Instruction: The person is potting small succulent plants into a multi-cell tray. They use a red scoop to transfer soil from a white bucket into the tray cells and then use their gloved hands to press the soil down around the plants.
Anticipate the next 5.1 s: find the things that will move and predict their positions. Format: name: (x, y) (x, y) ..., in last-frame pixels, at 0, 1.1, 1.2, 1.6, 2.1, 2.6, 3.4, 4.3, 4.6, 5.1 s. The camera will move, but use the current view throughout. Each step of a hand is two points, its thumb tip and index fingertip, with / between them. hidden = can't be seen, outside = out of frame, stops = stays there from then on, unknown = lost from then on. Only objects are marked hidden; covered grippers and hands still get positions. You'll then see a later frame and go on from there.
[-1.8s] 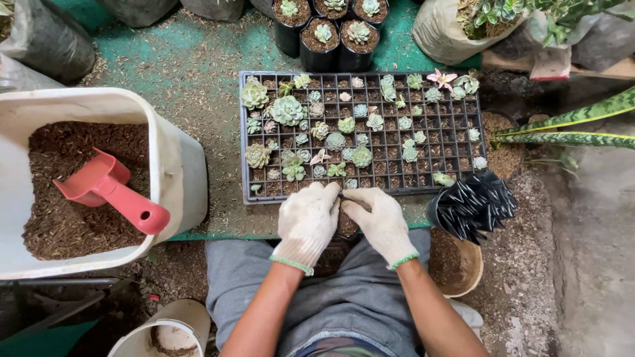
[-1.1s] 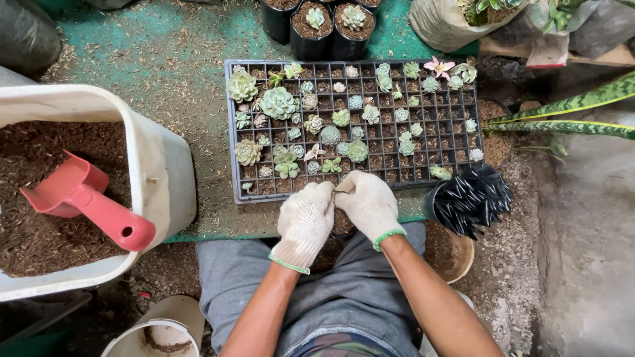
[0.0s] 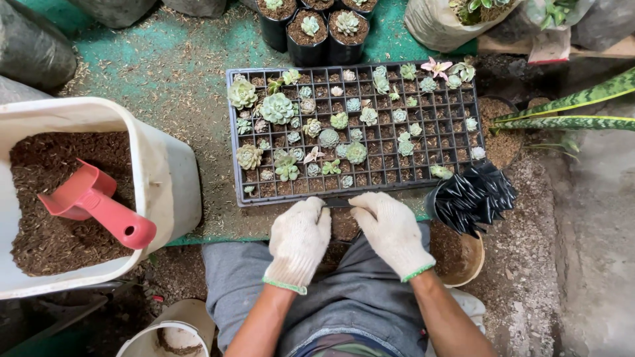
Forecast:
left hand: (321, 205)/(323, 209) (334, 203)/(335, 198) (334, 203)/(334, 199) (337, 201)/(337, 204) (332, 200)/(332, 200) (336, 209)/(333, 200) (337, 199)/(338, 201) (335, 193)/(337, 189) (327, 210)/(328, 207) (339, 202)/(335, 198)
right hand: (357, 211)/(351, 204) (344, 207)/(346, 197) (344, 207)/(347, 199) (343, 208)/(345, 201) (362, 213)/(360, 206) (349, 219)/(356, 199) (346, 201)/(348, 195) (355, 216)/(360, 207) (360, 202)/(353, 200) (346, 212)/(354, 201)

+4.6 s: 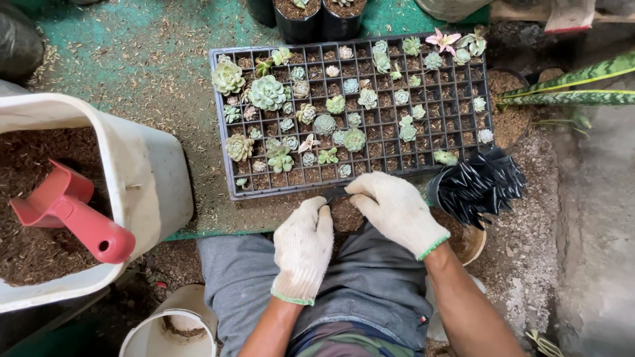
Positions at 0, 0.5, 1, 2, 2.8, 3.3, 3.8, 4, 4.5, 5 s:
left hand: (323, 205)/(324, 200) (335, 196)/(331, 192) (336, 194)/(335, 193) (319, 210)/(314, 203) (334, 196)/(335, 190) (328, 196)/(328, 195) (337, 203)/(330, 205) (338, 197)/(332, 197) (338, 199)/(337, 194) (329, 201)/(326, 186)
right hand: (357, 197)/(350, 194) (343, 206)/(351, 193) (340, 196)/(348, 191) (349, 195)/(347, 190) (343, 207)/(352, 184) (365, 196)/(361, 187) (360, 192)/(353, 187) (356, 198)/(350, 189) (343, 196)/(348, 185) (365, 205)/(365, 196)

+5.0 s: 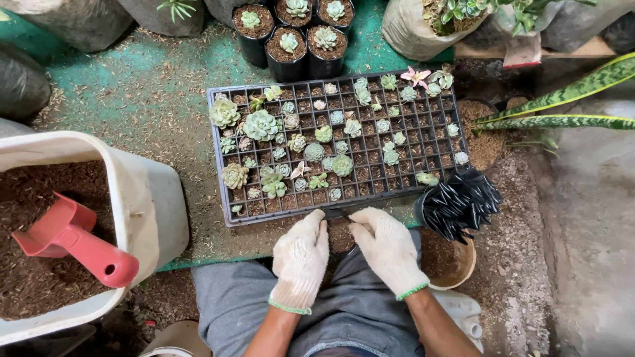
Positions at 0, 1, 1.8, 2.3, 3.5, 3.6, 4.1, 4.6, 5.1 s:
left hand: (321, 226)/(318, 212) (326, 215)/(327, 215) (331, 230)/(319, 210) (329, 247)/(311, 214) (321, 221)/(318, 213) (326, 225)/(314, 214) (323, 230)/(321, 214) (324, 235)/(314, 210) (323, 238)/(317, 212)
right hand: (355, 229)/(355, 221) (332, 219)/(337, 210) (345, 233)/(354, 226) (342, 246)/(358, 220) (333, 227)/(336, 208) (340, 228)/(345, 212) (344, 229)/(356, 220) (335, 239)/(348, 211) (333, 235)/(342, 217)

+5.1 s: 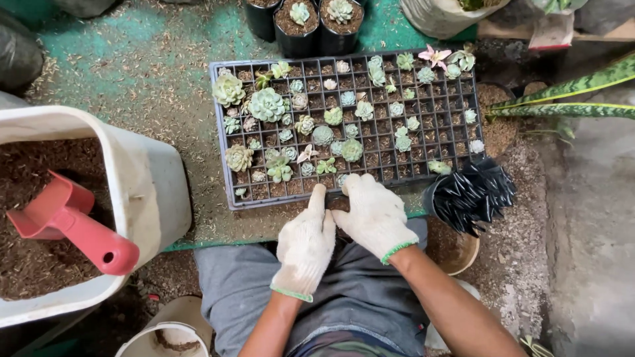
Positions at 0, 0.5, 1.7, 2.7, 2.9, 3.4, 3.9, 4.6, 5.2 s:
red plastic scoop: (65, 218) (65, 218) (65, 218) (65, 218) (65, 218) (65, 218) (65, 218) (65, 218) outside
small black plastic pot bag with soil: (338, 212) (341, 210) (341, 212) (340, 207) (339, 210) (342, 210) (342, 211) (329, 224) (182, 351)
left hand: (327, 215)/(321, 188) (333, 217)/(307, 193) (330, 209)/(319, 188) (321, 211)/(317, 192) (318, 208)/(319, 199) (324, 203)/(317, 205) (324, 202)/(319, 192) (309, 218)/(311, 207) outside
right hand: (337, 212)/(348, 193) (357, 212)/(367, 197) (344, 213)/(350, 191) (356, 200)/(356, 191) (357, 203)/(358, 198) (352, 194)/(352, 190) (356, 200)/(357, 186) (339, 212)/(335, 195) (20, 270)/(43, 215)

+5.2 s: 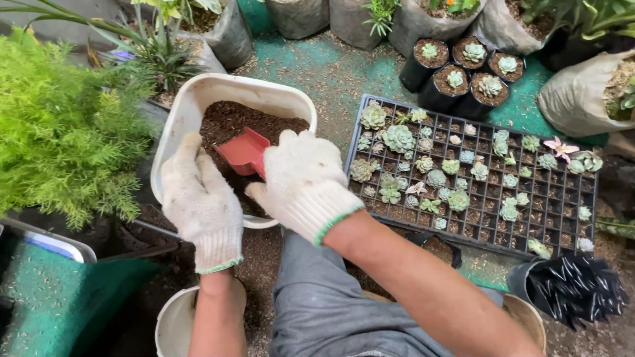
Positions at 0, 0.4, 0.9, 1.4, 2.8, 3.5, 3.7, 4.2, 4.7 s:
red plastic scoop: (258, 159) (262, 133) (264, 189) (274, 183) (509, 297) (517, 287) (522, 290) (463, 218) (256, 139)
small black plastic pot bag with soil: (435, 252) (435, 252) (435, 252) (435, 252) (442, 258) (448, 259) (447, 258) (430, 259) (430, 259)
left hand: (199, 153)/(196, 135) (195, 152)/(197, 134) (192, 154)/(190, 134) (164, 149)/(176, 113) (428, 260)/(428, 237) (434, 263)/(436, 239) (435, 261)/(435, 238) (304, 188)/(294, 157) (206, 155)/(199, 134)
right hand: (257, 188)/(280, 161) (293, 140)/(297, 132) (299, 178)/(296, 180) (310, 199)/(298, 184) (561, 344)/(541, 306) (557, 320)/(566, 312) (566, 324)/(586, 320) (501, 264)/(497, 227) (270, 134)/(289, 138)

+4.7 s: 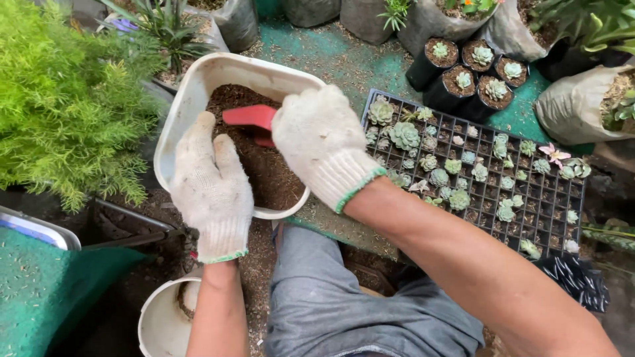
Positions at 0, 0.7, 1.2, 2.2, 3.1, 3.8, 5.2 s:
red plastic scoop: (266, 123) (280, 171) (300, 173) (523, 287) (541, 278) (466, 214) (307, 148)
left hand: (216, 136)/(208, 113) (205, 127)/(204, 107) (178, 144)/(199, 111) (442, 236)/(445, 219) (456, 278)/(453, 242) (324, 149)/(306, 130) (176, 112)/(202, 98)
right hand: (282, 118)/(301, 124) (318, 178)/(330, 172) (334, 200)/(323, 180) (559, 325)/(543, 297) (575, 314)/(588, 308) (495, 254)/(489, 228) (341, 172)/(335, 162)

